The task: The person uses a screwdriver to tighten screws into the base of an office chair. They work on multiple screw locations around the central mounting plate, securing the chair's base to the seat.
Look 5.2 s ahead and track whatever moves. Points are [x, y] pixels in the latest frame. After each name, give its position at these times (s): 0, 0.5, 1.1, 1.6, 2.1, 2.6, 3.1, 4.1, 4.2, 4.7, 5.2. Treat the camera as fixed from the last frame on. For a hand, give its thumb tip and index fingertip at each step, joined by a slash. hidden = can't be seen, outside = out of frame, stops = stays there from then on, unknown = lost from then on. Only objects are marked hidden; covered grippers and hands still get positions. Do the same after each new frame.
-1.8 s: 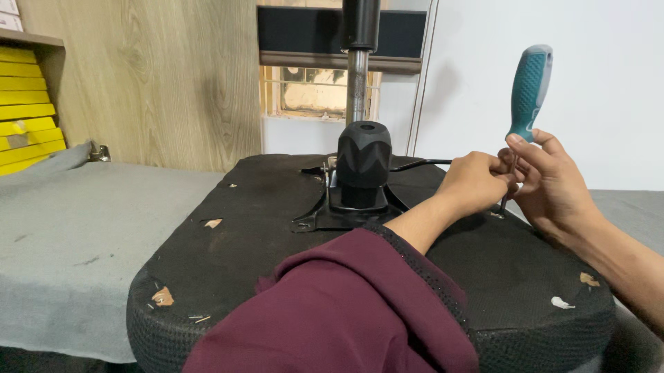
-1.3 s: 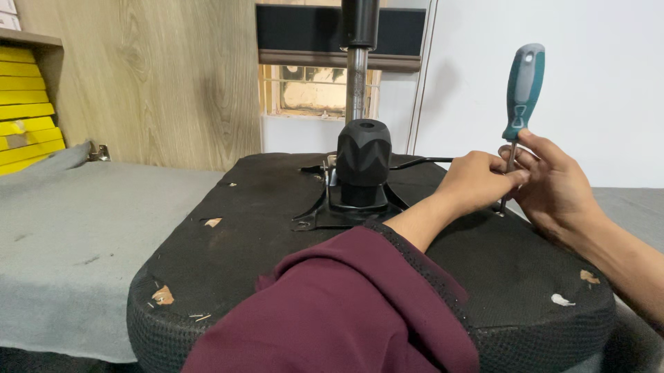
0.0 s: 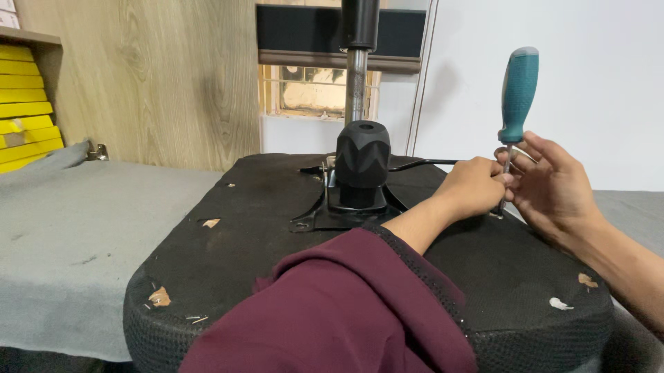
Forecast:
right hand: [531, 134]/[510, 146] [531, 137]/[504, 142] [529, 135]/[497, 140] [526, 143]/[495, 145] [529, 134]/[497, 142] [536, 136]/[496, 138] [540, 135]/[506, 139] [525, 143]/[515, 137] [537, 135]/[506, 136] [532, 135]/[502, 140] [528, 137]/[495, 139]

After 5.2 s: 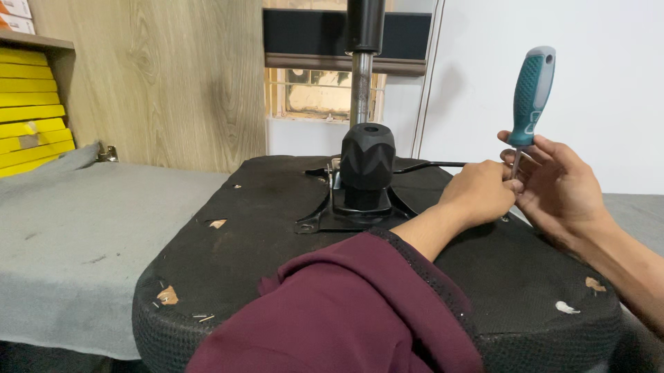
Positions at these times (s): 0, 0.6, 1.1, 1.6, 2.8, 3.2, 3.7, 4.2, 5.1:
teal and grey screwdriver: [523, 130] [530, 128] [525, 128] [529, 133] [589, 186] [582, 218] [563, 217] [572, 212] [586, 222]
left hand: [521, 186]/[518, 189] [523, 187]/[510, 198] [524, 189]/[514, 192] [511, 190]/[508, 190] [503, 218]/[510, 212] [508, 217]/[510, 215] [502, 215]/[511, 206] [506, 214]/[513, 206] [508, 221]/[515, 210]
right hand: [538, 138]/[504, 139] [546, 129]/[509, 136] [543, 131]/[510, 136] [526, 138]/[519, 147] [565, 180]/[569, 184] [555, 234]/[573, 237] [550, 234]/[559, 231] [548, 232]/[564, 232] [567, 243]/[575, 237]

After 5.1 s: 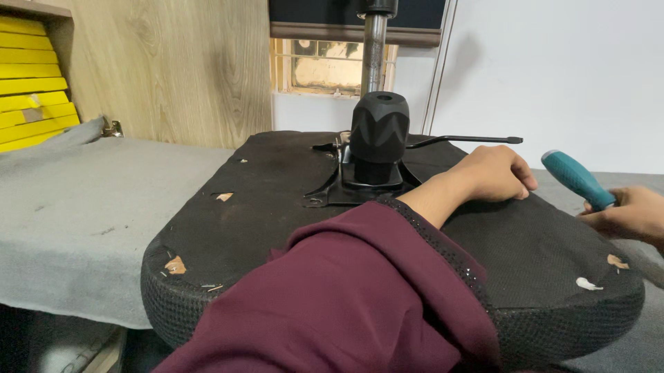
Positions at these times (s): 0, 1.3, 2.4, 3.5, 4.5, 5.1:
teal and grey screwdriver: [603, 200] [408, 92] [317, 156] [318, 109] [300, 69] [295, 75]
metal screw: hidden [352, 121] [297, 182] hidden [297, 186] [295, 186]
left hand: [523, 196]/[531, 185] [308, 164]/[307, 165] [296, 179]/[293, 167] [290, 182]/[294, 174] [294, 189]/[290, 180] [291, 190]/[290, 180]
right hand: [580, 221]/[590, 215] [372, 128]/[401, 129] [306, 180]/[311, 165] [297, 121]/[298, 115] [293, 52]/[288, 45] [288, 64]/[285, 49]

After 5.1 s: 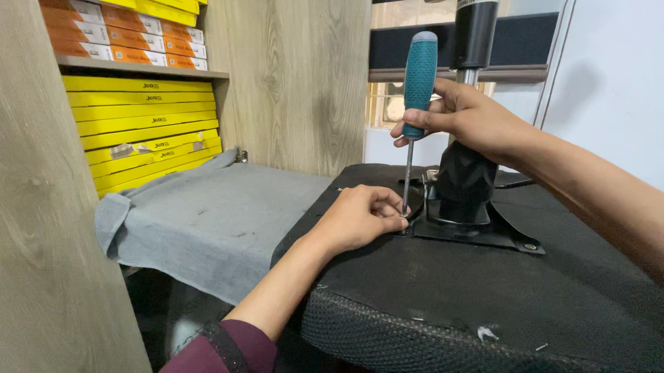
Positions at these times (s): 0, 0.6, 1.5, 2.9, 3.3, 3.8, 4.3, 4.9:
left hand: [400, 226]/[398, 217] [408, 215]/[399, 212] [418, 189]/[414, 197] [411, 184]/[405, 188] [412, 185]/[402, 190] [412, 192]/[401, 193] [412, 199]/[401, 198] [408, 201]/[402, 195]
right hand: [409, 117]/[406, 101] [435, 79]/[433, 32] [422, 60]/[409, 45] [428, 65]/[419, 40] [424, 73]/[423, 39] [427, 72]/[420, 39] [427, 72]/[418, 41] [434, 60]/[422, 39]

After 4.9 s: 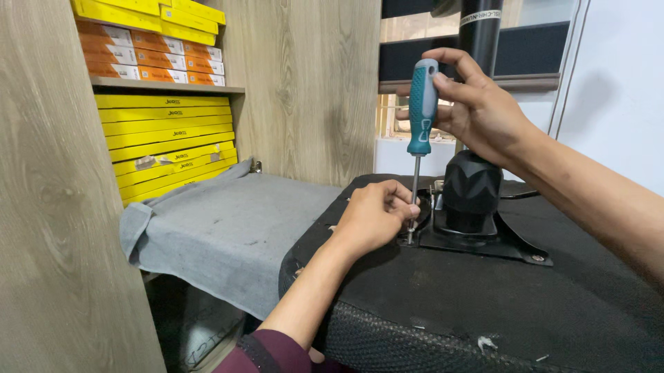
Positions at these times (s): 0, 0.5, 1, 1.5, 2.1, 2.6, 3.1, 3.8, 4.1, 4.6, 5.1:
left hand: [416, 211]/[410, 205] [422, 224]/[408, 206] [415, 221]/[410, 197] [413, 228]/[419, 209] [420, 224]/[423, 210] [414, 234]/[425, 212] [411, 233]/[425, 213] [412, 246]/[404, 213] [422, 239]/[416, 209] [441, 137]/[404, 136] [427, 134]/[419, 140]
right hand: [437, 79]/[426, 59] [439, 74]/[421, 51] [440, 76]/[417, 53] [435, 78]/[415, 51] [431, 80]/[416, 55] [431, 82]/[423, 60] [429, 90]/[418, 60] stops

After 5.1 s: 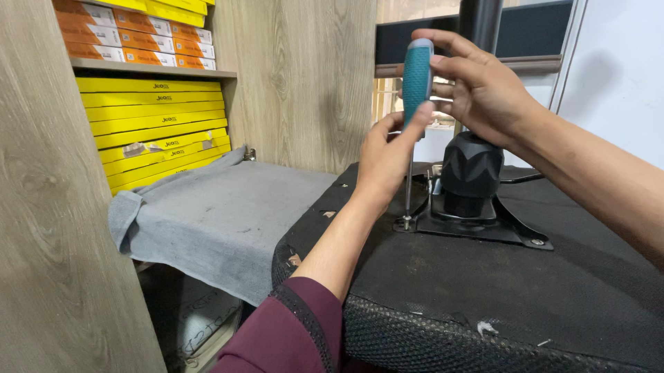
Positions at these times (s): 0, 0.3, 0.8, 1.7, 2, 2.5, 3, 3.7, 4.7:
left hand: [427, 115]/[419, 123] [420, 112]/[414, 114] [428, 117]/[414, 116] [432, 118]/[410, 110] [426, 115]/[416, 116] [407, 108]/[426, 114] [421, 115]/[422, 107] [447, 135]/[422, 125] [431, 123]/[414, 113]
right hand: [433, 62]/[416, 38] [428, 64]/[416, 35] [444, 54]/[415, 30] [429, 64]/[416, 39] [425, 69]/[412, 37] [421, 74]/[410, 36] [423, 73]/[416, 40] [431, 58]/[421, 42] [429, 60]/[417, 37]

